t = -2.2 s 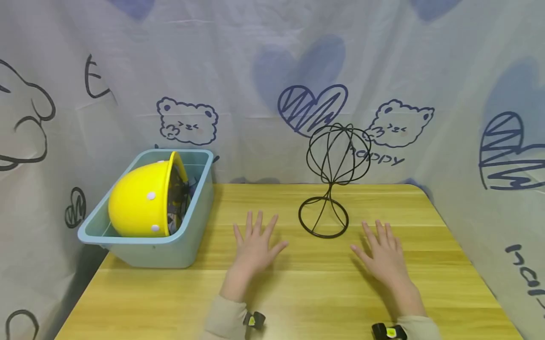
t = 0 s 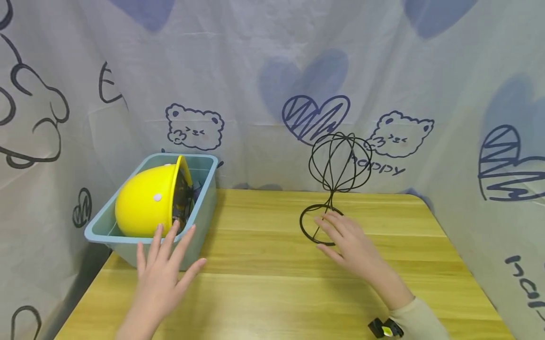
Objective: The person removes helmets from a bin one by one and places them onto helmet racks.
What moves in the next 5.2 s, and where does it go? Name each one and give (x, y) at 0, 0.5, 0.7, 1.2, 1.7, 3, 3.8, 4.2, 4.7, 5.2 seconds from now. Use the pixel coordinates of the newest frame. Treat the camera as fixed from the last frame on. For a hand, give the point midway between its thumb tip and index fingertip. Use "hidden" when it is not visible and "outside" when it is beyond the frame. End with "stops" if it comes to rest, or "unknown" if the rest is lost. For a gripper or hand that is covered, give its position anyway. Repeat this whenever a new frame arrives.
left hand: (203, 240) (164, 236) (151, 235) (134, 231) (131, 222) (128, 218) (130, 235) stops
right hand: (312, 229) (291, 228) (285, 226) (263, 222) (244, 214) (216, 191) (204, 179) (193, 174) (185, 174) (176, 179)

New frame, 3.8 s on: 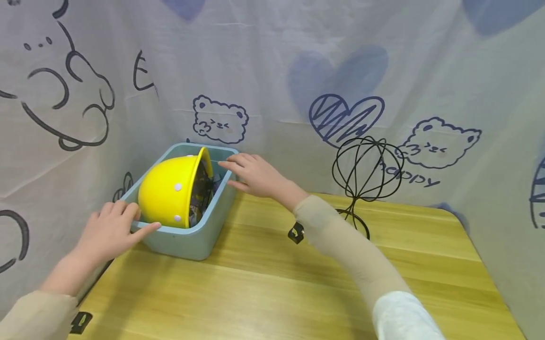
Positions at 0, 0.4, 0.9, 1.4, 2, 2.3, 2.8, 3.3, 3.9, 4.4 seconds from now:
yellow hard hat: (175, 191) (175, 191) (175, 191) (175, 191) (174, 191) (175, 191) (178, 188) (175, 181) (171, 164) (186, 138)
right hand: (224, 174) (214, 168) (206, 168) (197, 173) (194, 181) (194, 180) (200, 165) (197, 153) (203, 133) (221, 113)

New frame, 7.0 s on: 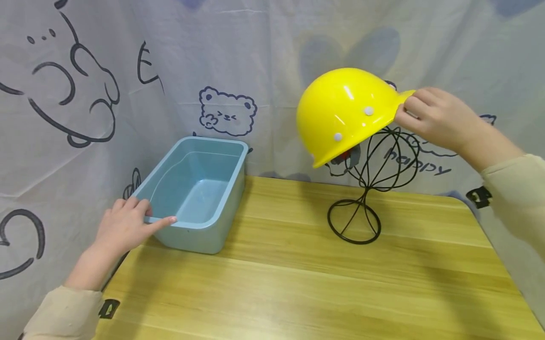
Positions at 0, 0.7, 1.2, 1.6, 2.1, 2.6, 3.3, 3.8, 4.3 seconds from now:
yellow hard hat: (347, 113) (372, 118) (379, 135) (383, 146) stops
right hand: (391, 113) (424, 135) (429, 167) (423, 191) (425, 191) (422, 196) (417, 200) (424, 212) (446, 227)

